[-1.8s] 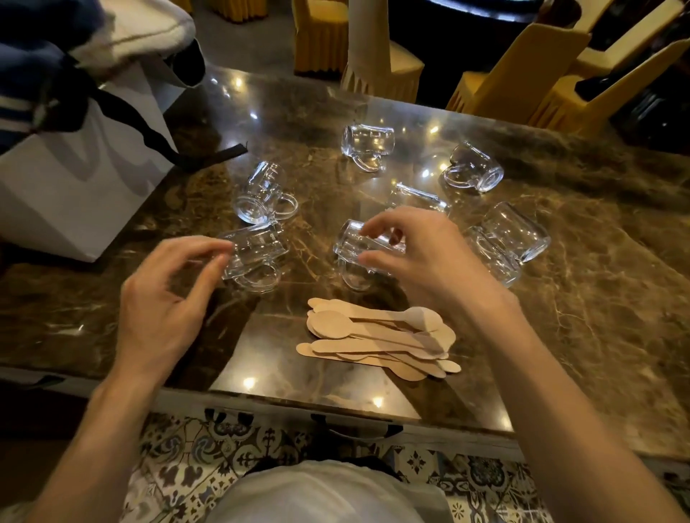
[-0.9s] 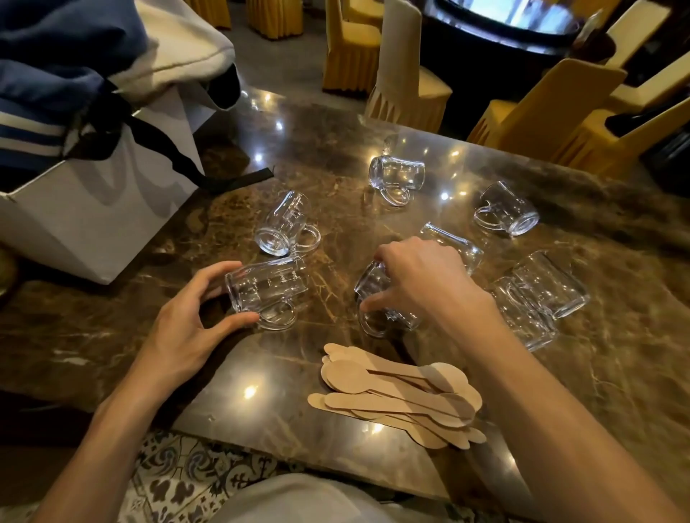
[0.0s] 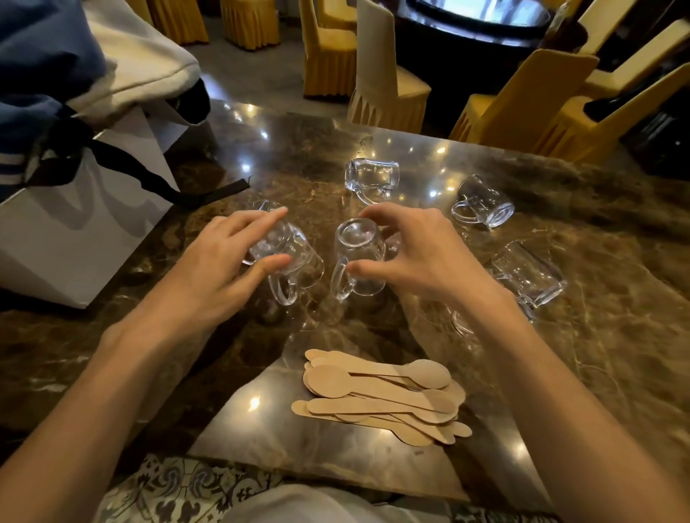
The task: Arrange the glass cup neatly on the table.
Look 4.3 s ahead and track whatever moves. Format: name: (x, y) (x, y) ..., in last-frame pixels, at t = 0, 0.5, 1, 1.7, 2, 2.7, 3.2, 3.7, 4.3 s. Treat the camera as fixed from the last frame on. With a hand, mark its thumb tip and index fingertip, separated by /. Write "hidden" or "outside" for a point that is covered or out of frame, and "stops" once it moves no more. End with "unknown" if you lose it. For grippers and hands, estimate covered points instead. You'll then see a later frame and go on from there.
clear glass mug: (289, 257) (322, 234) (335, 219) stops
clear glass mug: (360, 257) (370, 229) (375, 223) stops
clear glass mug: (262, 212) (262, 212) (262, 212) (262, 212) (262, 212) (262, 212) (262, 229) (260, 219) (274, 204)
clear glass mug: (425, 248) (425, 248) (425, 248) (425, 248) (425, 248) (427, 244) (428, 244) (426, 240) (430, 229)
left hand: (288, 258)/(286, 199) (336, 221)/(340, 178) (349, 205)/(356, 168) (346, 210)/(354, 172) (345, 212)/(341, 174) (280, 264)/(264, 222) (274, 253)/(238, 219) (262, 235)/(242, 194) (270, 208)/(283, 169)
right hand: (345, 265)/(357, 213) (361, 243)/(374, 190) (368, 234)/(377, 189) (369, 233)/(376, 190) (378, 230)/(386, 188) (426, 277)/(445, 231) (425, 268)/(444, 234) (424, 260)/(444, 227) (428, 235)/(444, 191)

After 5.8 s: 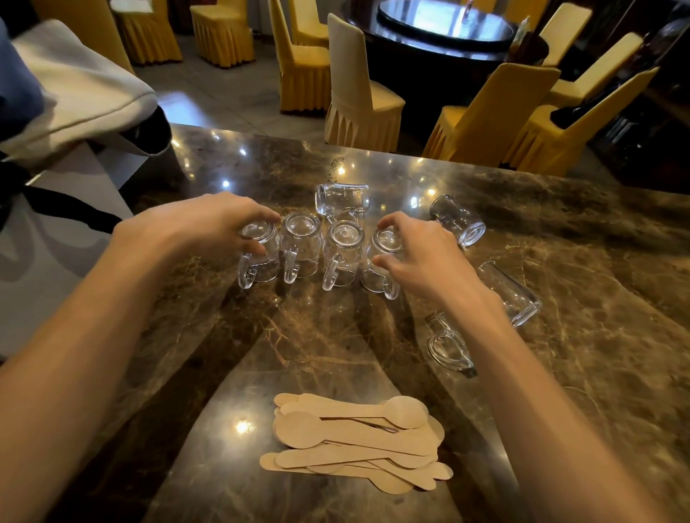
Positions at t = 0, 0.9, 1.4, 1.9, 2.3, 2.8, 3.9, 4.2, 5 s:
clear glass mug: (342, 199) (346, 200) (345, 198) (360, 190) (406, 191) (454, 220) (435, 269) (436, 269) (481, 284)
clear glass mug: (457, 220) (461, 212) (462, 213) (464, 209) (473, 221) (493, 248) (484, 262) (485, 262) (538, 284)
clear glass mug: (453, 342) (453, 342) (453, 342) (453, 342) (453, 342) (453, 342) (453, 342) (453, 342) (480, 349)
left hand: (266, 249)/(284, 213) (346, 198)/(337, 162) (338, 215)/(337, 181) (359, 195)/(356, 165) (419, 192)/(419, 156) (470, 224)/(467, 179) (453, 274)/(446, 230) (452, 274)/(446, 229) (517, 376)/(553, 333)
right hand: (369, 254)/(378, 221) (446, 209)/(467, 192) (447, 234)/(472, 210) (454, 220)/(474, 197) (451, 225)/(458, 192) (460, 246)/(470, 209) (448, 259)/(454, 223) (448, 260)/(452, 224) (522, 295)/(551, 273)

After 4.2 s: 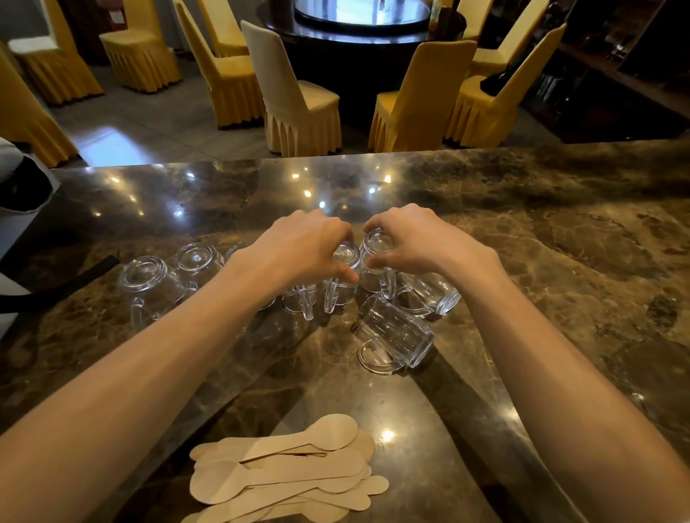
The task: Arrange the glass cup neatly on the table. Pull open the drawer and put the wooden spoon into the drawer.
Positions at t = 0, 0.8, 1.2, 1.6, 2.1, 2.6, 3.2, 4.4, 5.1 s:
clear glass mug: (395, 332) (415, 344) (423, 339) (432, 334) (443, 327) (440, 252) (423, 253) (419, 260) (419, 260)
clear glass mug: (430, 291) (430, 291) (426, 281) (428, 281) (466, 263) (490, 262) (471, 257) (461, 257) (461, 257)
left hand: (362, 275)/(353, 229) (435, 368)/(463, 316) (425, 352)/(459, 324) (428, 345)/(449, 313) (472, 345)/(475, 280) (469, 256)/(452, 208) (448, 253)/(430, 215) (354, 276)/(348, 239) (158, 515)/(153, 467)
right hand: (361, 260)/(361, 222) (435, 281)/(462, 252) (427, 308)/(455, 274) (426, 307)/(453, 272) (468, 275)/(492, 233) (486, 266)/(486, 217) (465, 257)/(461, 214) (429, 269)/(434, 227) outside

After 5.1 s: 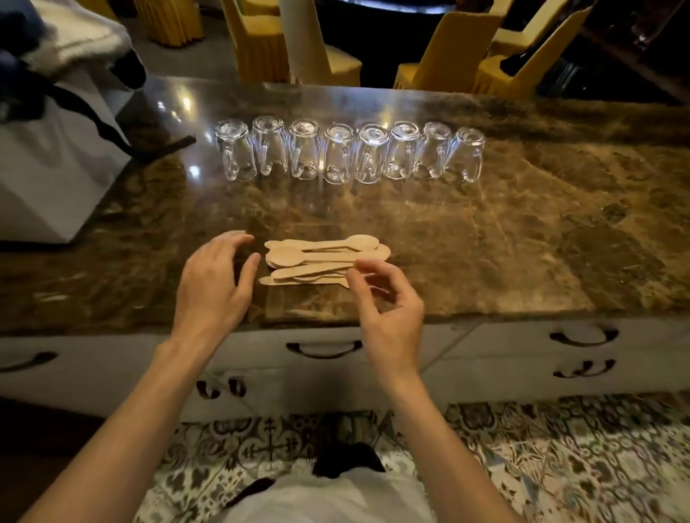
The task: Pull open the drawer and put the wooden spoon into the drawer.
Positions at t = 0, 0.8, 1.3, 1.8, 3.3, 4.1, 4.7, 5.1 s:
white drawer with black handle: (325, 347) (324, 350) (322, 369) (324, 414) (303, 474) stops
left hand: (254, 255)/(248, 234) (241, 265)/(225, 241) stops
right hand: (352, 275)/(353, 266) (362, 346)/(337, 341) (354, 364)/(343, 374) (363, 450)/(346, 458) outside (315, 293)/(314, 240) (320, 291)/(318, 253) (319, 288)/(317, 264)

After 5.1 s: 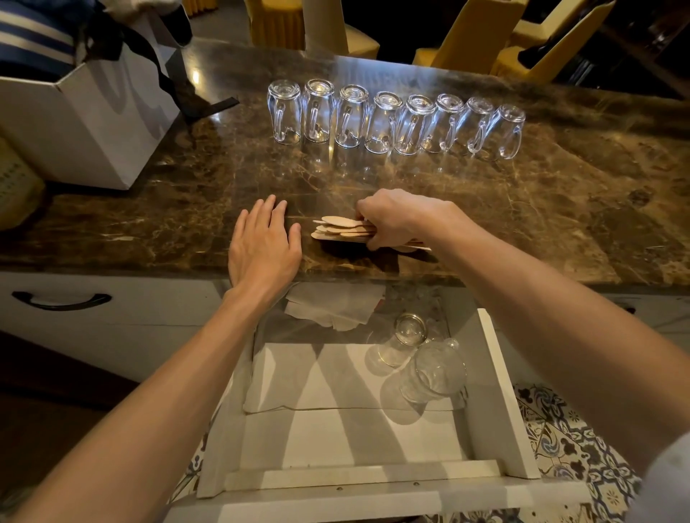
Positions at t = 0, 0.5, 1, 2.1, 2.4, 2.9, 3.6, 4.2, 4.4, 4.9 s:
bunch of wooden spoons: (364, 232) (368, 223) (441, 148) (426, 173) (420, 172) (421, 175) (386, 190) (341, 372) (346, 413) (378, 436)
right hand: (368, 246)/(364, 224) (367, 239)/(366, 227) (396, 145)/(406, 162) (378, 160)/(398, 167) (380, 163)/(395, 172) (386, 170)/(396, 184) (350, 193)/(370, 219) (322, 384)/(327, 376) (335, 429)/(345, 421) (378, 450)/(381, 436)

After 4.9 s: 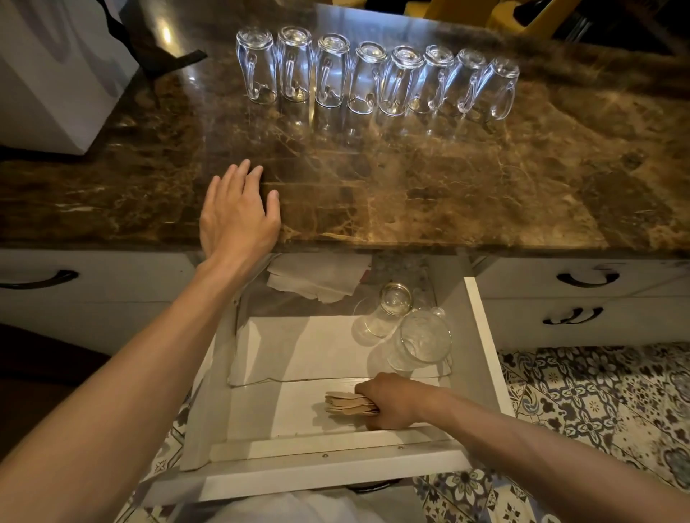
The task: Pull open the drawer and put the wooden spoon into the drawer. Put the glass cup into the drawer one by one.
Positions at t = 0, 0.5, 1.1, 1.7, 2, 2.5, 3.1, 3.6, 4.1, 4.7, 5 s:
clear glass mug: (294, 65) (294, 65) (294, 65) (294, 65) (294, 65) (294, 65) (294, 65) (294, 65) (298, 56) (293, 55) (292, 50)
bunch of wooden spoons: (364, 404) (399, 402) (404, 409) (404, 408) (402, 406) (409, 400) (409, 400) hidden hidden hidden hidden
left hand: (271, 187)/(253, 161) (271, 186)/(253, 161) (271, 188)/(253, 163) (270, 187)/(252, 160) (271, 187)/(253, 160) (270, 186)/(253, 160) (265, 135)/(253, 113) (247, 69)/(239, 57) (263, 74)/(258, 65) (263, 74)/(256, 65) (261, 70)/(254, 60)
right hand: (364, 417)/(367, 404) (402, 419)/(399, 401) (409, 420)/(406, 411) (420, 416)/(416, 413) (414, 411)/(411, 401) (358, 360)/(344, 330) (290, 129)/(287, 126) (278, 85)/(298, 74) (280, 72)/(283, 77) (284, 71)/(286, 83) (284, 64)/(286, 79)

